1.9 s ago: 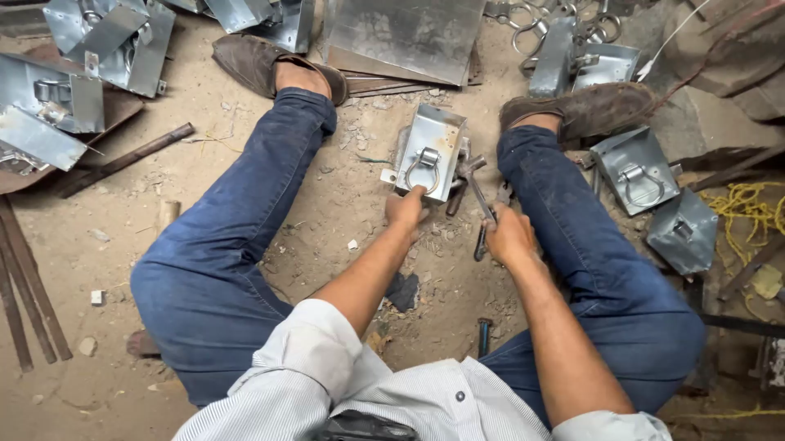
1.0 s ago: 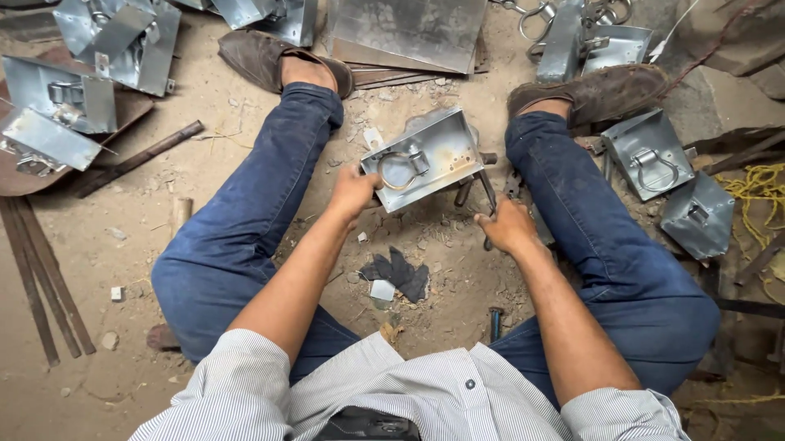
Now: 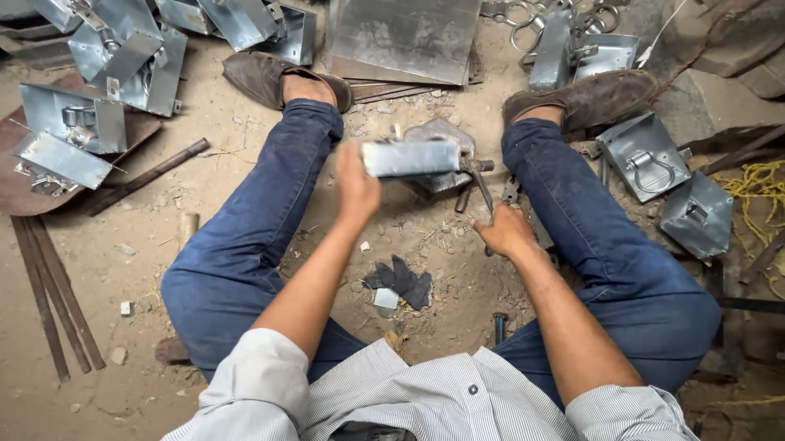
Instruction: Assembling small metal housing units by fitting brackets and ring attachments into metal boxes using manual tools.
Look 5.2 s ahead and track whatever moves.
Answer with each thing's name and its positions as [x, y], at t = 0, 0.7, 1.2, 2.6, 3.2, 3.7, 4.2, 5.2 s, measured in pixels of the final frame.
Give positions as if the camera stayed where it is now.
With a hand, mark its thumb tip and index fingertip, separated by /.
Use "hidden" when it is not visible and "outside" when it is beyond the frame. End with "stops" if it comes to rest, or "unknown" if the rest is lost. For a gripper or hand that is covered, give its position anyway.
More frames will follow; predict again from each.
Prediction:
galvanized metal box with ring: [411, 159] [389, 163] [421, 146] [438, 153] [437, 155] [432, 155] [386, 178] [391, 155]
ball-peen hammer: [486, 197] [486, 199] [504, 183] [460, 199] [457, 200] [501, 231] [501, 188] [475, 199]
left hand: [364, 171]/[361, 141] [360, 149]/[334, 141] [460, 119]/[435, 94] [458, 113]/[453, 98] [474, 130]/[464, 113] [469, 138]/[456, 97] [343, 164]/[341, 139] [348, 152]/[345, 134]
right hand: [472, 223]/[494, 213] [472, 223]/[492, 212] [499, 199]/[490, 207] [466, 219]/[470, 202] [460, 215]/[462, 200] [511, 242]/[510, 233] [506, 205]/[510, 190] [471, 222]/[483, 209]

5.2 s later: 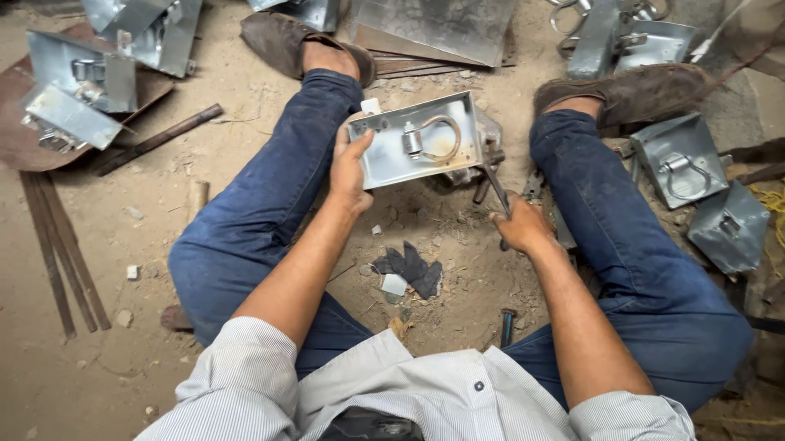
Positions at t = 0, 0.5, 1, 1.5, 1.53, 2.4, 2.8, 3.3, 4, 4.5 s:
galvanized metal box with ring: [415, 140] [454, 118] [465, 110] [458, 125] [456, 125] [447, 121] [465, 120] [476, 128] stops
ball-peen hammer: [498, 192] [497, 190] [498, 188] [498, 219] [497, 222] [554, 154] [539, 173] [481, 197] [487, 194] [491, 196]
left hand: [370, 133]/[367, 114] [423, 143]/[400, 127] [440, 171]/[433, 159] [428, 114]/[419, 118] [426, 111]/[418, 114] [419, 106]/[405, 81] [433, 122]/[447, 81] [443, 137]/[434, 86] [447, 137]/[447, 89] [449, 137]/[451, 95]
right hand: [492, 216]/[505, 204] [492, 218]/[509, 196] [489, 215]/[507, 195] [503, 234]/[515, 232] [507, 236]/[518, 235] [559, 180]/[559, 198] [543, 186]/[524, 216] [483, 204]/[477, 224] [488, 197]/[483, 217] [491, 200]/[488, 218]

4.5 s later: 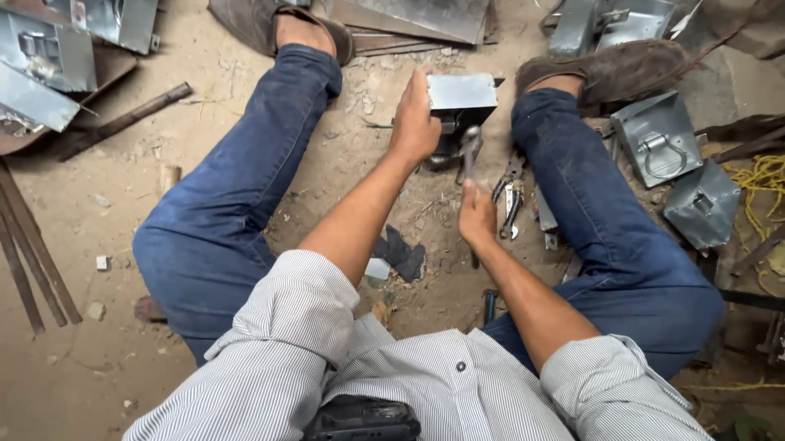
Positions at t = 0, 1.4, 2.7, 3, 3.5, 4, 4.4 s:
galvanized metal box with ring: [460, 105] [413, 148] [447, 135] [448, 137] [448, 146] [441, 157] [441, 157]
ball-peen hammer: [470, 176] [487, 176] [517, 166] [517, 168] [531, 168] stops
left hand: [426, 115]/[428, 70] [378, 157]/[385, 148] [413, 161]/[397, 135] [414, 161]/[400, 136] [345, 117]/[383, 124] [374, 122]/[394, 135] [377, 125]/[394, 137]
right hand: [470, 181]/[467, 199] [455, 190]/[463, 184] [483, 177]/[494, 163] [484, 177]/[493, 163] [497, 174]/[511, 162] stops

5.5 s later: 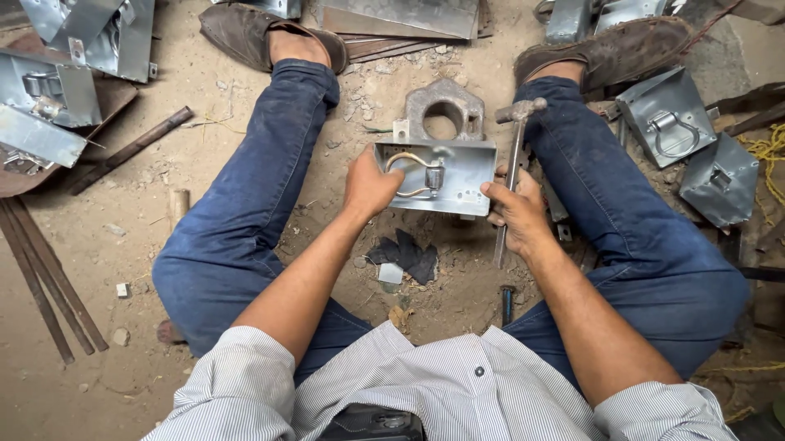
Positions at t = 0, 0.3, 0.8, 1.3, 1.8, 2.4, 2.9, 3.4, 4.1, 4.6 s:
galvanized metal box with ring: [435, 178] [443, 175] [450, 167] [449, 166] [452, 160] [457, 163] [445, 162] [437, 157] [396, 124] [323, 90]
ball-peen hammer: [513, 169] [526, 175] [533, 174] [533, 174] [535, 170] [535, 176] [523, 171] [548, 155] [491, 185] [464, 168]
left hand: [395, 171]/[376, 152] [400, 165]/[360, 111] [425, 175]/[425, 175] [469, 209]/[458, 190] [410, 150]/[403, 141] [444, 177]/[444, 149] [388, 130]/[410, 140] [388, 135]/[397, 145] [353, 127]/[361, 131] [300, 119]/[315, 108]
right hand: [486, 185]/[494, 168] [493, 180]/[508, 170] [498, 177]/[516, 169] [498, 178]/[514, 169] [503, 175]/[520, 163] [508, 175]/[520, 170] [508, 172]/[504, 169] [536, 154]/[535, 158] [477, 198]/[488, 176] [467, 207]/[476, 182]

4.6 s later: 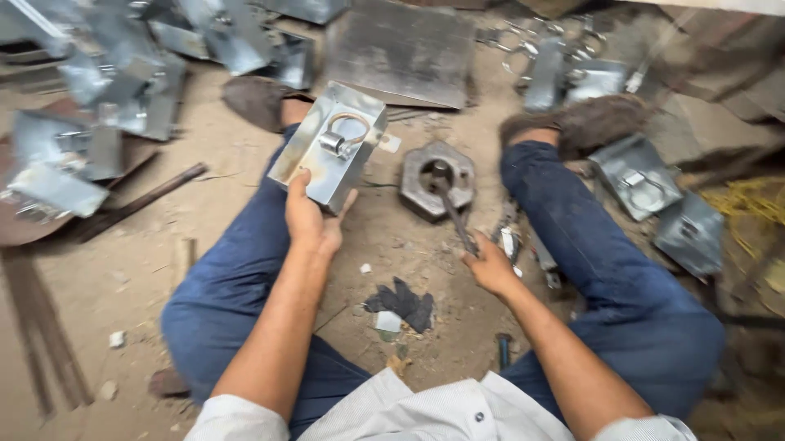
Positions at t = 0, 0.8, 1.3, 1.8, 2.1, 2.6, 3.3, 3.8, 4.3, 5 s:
galvanized metal box with ring: [635, 176] [635, 176] [635, 176] [635, 176] [635, 176] [648, 181] [679, 149] [555, 170] [498, 223] [463, 278]
left hand: [307, 172]/[320, 162] [30, 127]/[65, 116] [383, 208]/[388, 195] [455, 238]/[460, 253] [446, 248]/[443, 256] [449, 256]/[450, 248] [450, 252]/[451, 253] [444, 238]/[448, 232] [435, 232]/[435, 223] [455, 253]/[454, 244]
right hand: [458, 254]/[466, 230] [463, 259]/[470, 233] [461, 261]/[472, 229] [475, 261]/[477, 230] [629, 179]/[639, 166] [666, 166]/[682, 161] [725, 143]/[731, 149] [599, 166]/[599, 168] [533, 222]/[547, 227] [489, 260]/[507, 257]

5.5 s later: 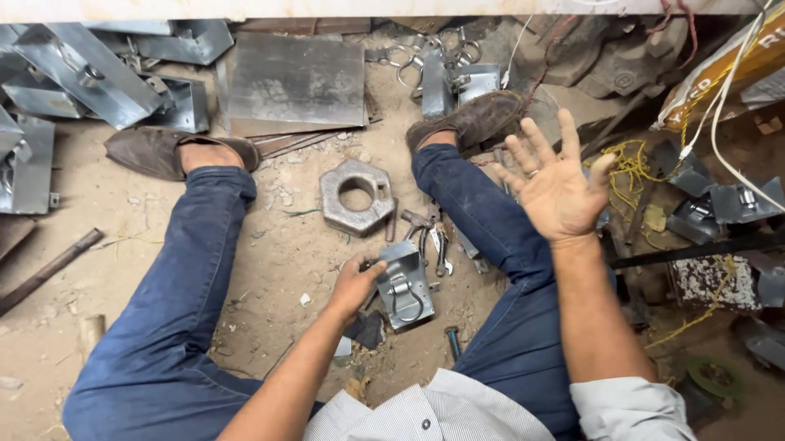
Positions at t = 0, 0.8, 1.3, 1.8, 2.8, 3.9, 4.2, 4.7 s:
galvanized metal box with ring: [437, 82] [441, 83] [452, 86] [428, 196] [352, 247] [357, 198] [360, 200] [323, 268]
left hand: [384, 263]/[384, 257] [355, 269]/[351, 262] [369, 276]/[365, 270] [377, 272]/[376, 261] [363, 284]/[364, 268] [264, 245]/[229, 225] [277, 244]/[253, 222] [295, 240]/[281, 234]
right hand: [621, 157]/[560, 111] [419, 110]/[450, 107] [466, 77]/[466, 83] [468, 198]/[453, 198] [392, 259]/[357, 258] [360, 249]/[371, 189] [365, 237]/[376, 184] [353, 288]/[336, 277]

